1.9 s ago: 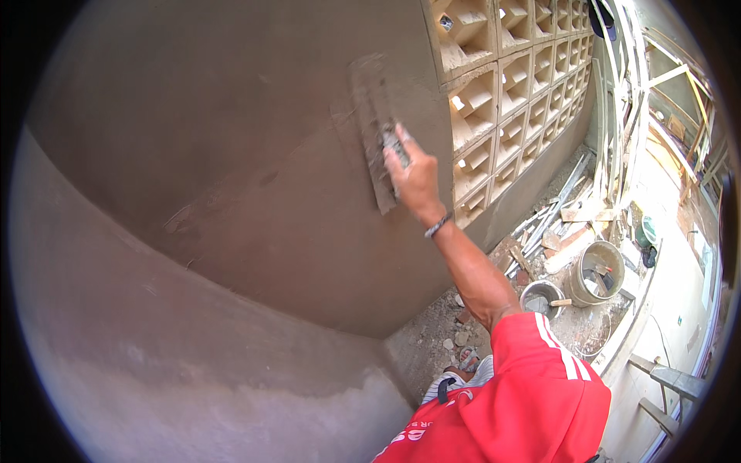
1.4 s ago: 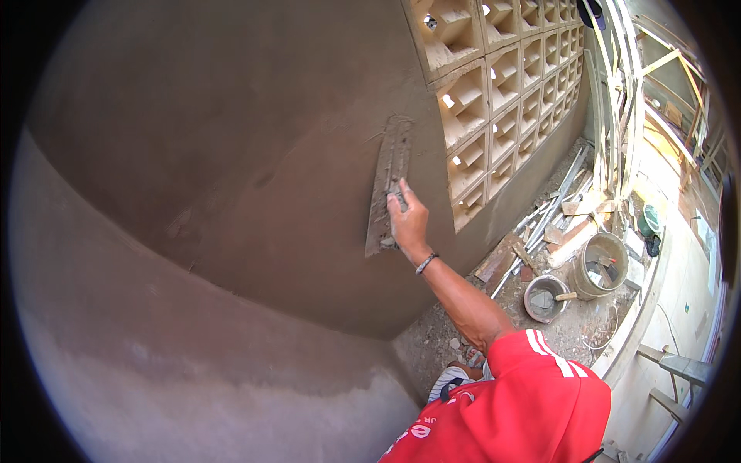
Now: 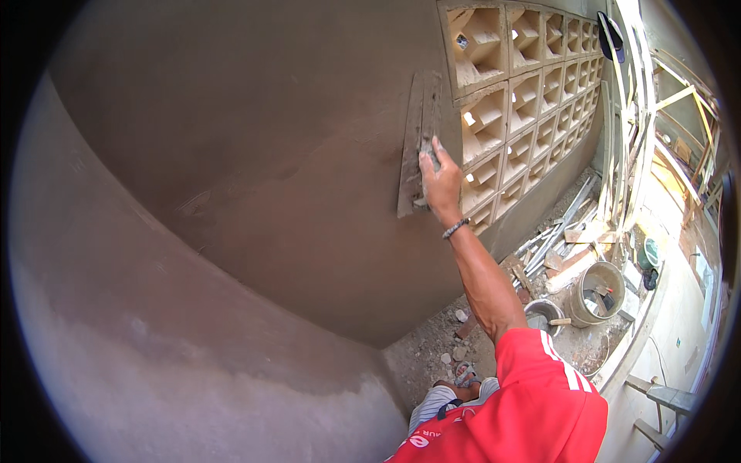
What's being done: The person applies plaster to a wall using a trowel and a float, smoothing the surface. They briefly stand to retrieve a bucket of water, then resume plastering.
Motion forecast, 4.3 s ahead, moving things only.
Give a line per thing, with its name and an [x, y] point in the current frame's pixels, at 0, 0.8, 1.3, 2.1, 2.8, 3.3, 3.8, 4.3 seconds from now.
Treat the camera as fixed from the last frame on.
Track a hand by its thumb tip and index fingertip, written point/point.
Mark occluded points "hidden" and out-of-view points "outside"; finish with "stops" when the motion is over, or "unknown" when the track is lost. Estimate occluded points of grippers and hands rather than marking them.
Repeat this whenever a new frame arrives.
rectangular plastering trowel: [419, 145] [362, 183] [329, 129] [334, 190] [416, 176] [421, 122] [427, 137] [442, 162]
right hand: [421, 154]/[435, 136] [380, 206]/[385, 177] [353, 152]/[359, 120] [354, 215]/[357, 184] [418, 184]/[431, 165] [429, 132]/[438, 114] [433, 147]/[442, 129] [445, 170]/[454, 153]

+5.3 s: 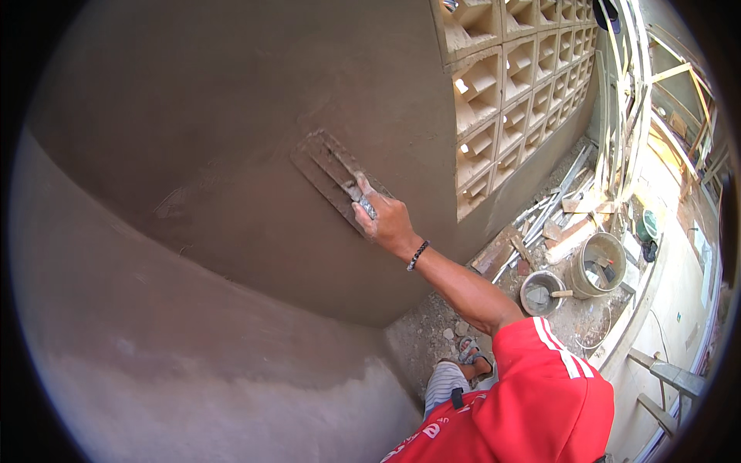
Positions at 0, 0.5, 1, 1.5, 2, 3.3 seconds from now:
rectangular plastering trowel: [342, 183] [345, 200] [321, 164] [292, 151] [291, 199] [342, 176]
right hand: [362, 199]/[367, 168] [357, 221]/[364, 193] [345, 195]/[354, 170] [320, 189]/[330, 155] [309, 222]/[317, 188] [361, 195]/[358, 161]

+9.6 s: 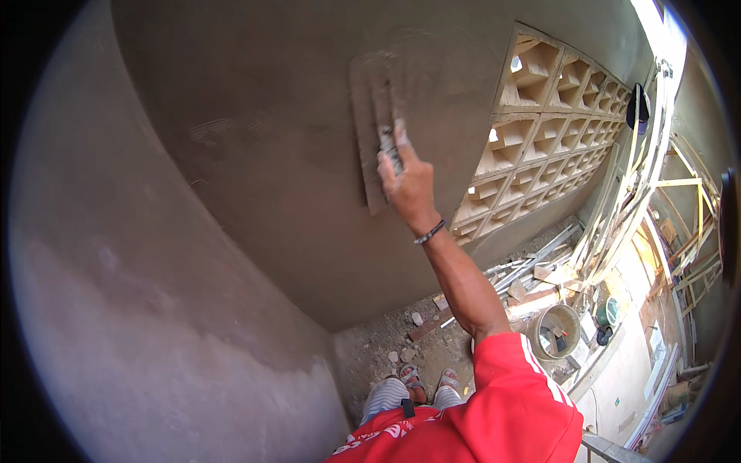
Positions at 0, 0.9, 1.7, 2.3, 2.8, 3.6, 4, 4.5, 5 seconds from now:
rectangular plastering trowel: [380, 131] [451, 165] [462, 146] [456, 321] [557, 339] [565, 365] [570, 373] [547, 361] [569, 376]
left hand: outside outside outside [217, 448]/[202, 444] [398, 415]/[385, 410] [370, 391]/[365, 386] outside [432, 459]/[430, 459] [395, 448]/[394, 448]
right hand: [385, 158]/[403, 126] [453, 175]/[469, 155] [461, 157]/[473, 138] [460, 321]/[445, 308] [560, 340]/[555, 327] [568, 367]/[567, 356] [575, 377]/[574, 367] [552, 361]/[549, 350] [575, 377]/[571, 368]

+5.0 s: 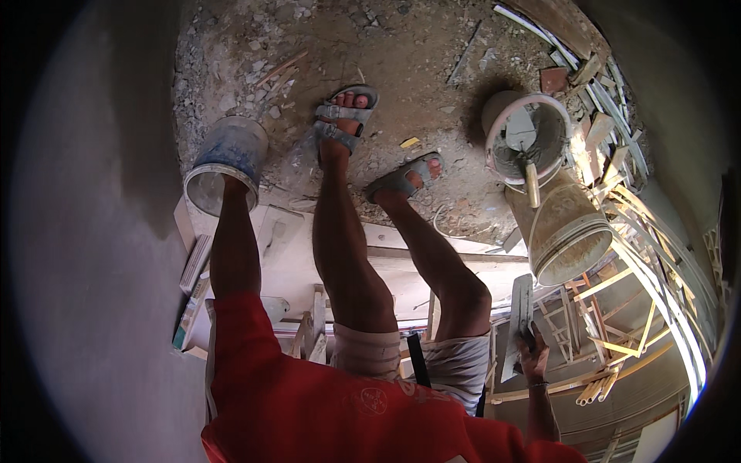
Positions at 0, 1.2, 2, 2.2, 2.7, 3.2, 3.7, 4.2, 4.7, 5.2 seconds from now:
rectangular plastering trowel: [519, 328] [474, 340] [439, 352] [465, 340] [501, 329] [479, 331] [472, 345] [479, 341] [484, 330] [483, 346]
white and blue plastic bucket: [226, 166] [226, 166] [226, 166] [226, 166] [223, 172] [267, 135] [415, 54] [430, 48] [471, 37] [635, 359]
left hand: [235, 146]/[235, 144] [429, 191]/[441, 157] [454, 203]/[450, 164] [277, 210]/[253, 197] [253, 196]/[250, 193] [280, 165]/[274, 151] [378, 32]/[357, 26] [360, 5]/[360, 19] outside/[355, 2] [457, 367]/[488, 369]
right hand: [520, 342]/[531, 322] [476, 354]/[483, 336] [440, 363]/[441, 351] [472, 350]/[471, 336] [505, 339]/[508, 327] [482, 344]/[489, 327] [478, 359]/[479, 341] [486, 358]/[484, 335] [486, 347]/[494, 328] [483, 358]/[481, 357]

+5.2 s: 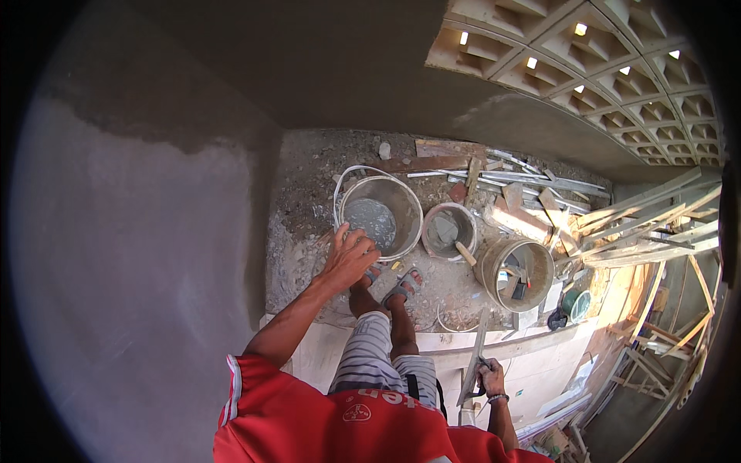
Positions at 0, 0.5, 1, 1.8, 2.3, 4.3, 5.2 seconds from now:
rectangular plastering trowel: [475, 359] [518, 386] [518, 427] [564, 412] [582, 438] [655, 328] [689, 261]
white and blue plastic bucket: [380, 218] [494, 293] [522, 397] [572, 406] [603, 413] [648, 332] [680, 262]
left hand: [368, 262]/[374, 256] [445, 317]/[459, 322] [507, 392]/[508, 400] [576, 398]/[573, 404] [605, 399]/[614, 403] [648, 333]/[651, 332] [682, 254]/[683, 253]
right hand: [480, 369]/[479, 369] [514, 394]/[509, 385] [520, 420]/[522, 407] [562, 418]/[564, 408] [582, 434]/[586, 428] [657, 328]/[655, 327] [691, 264]/[689, 258]

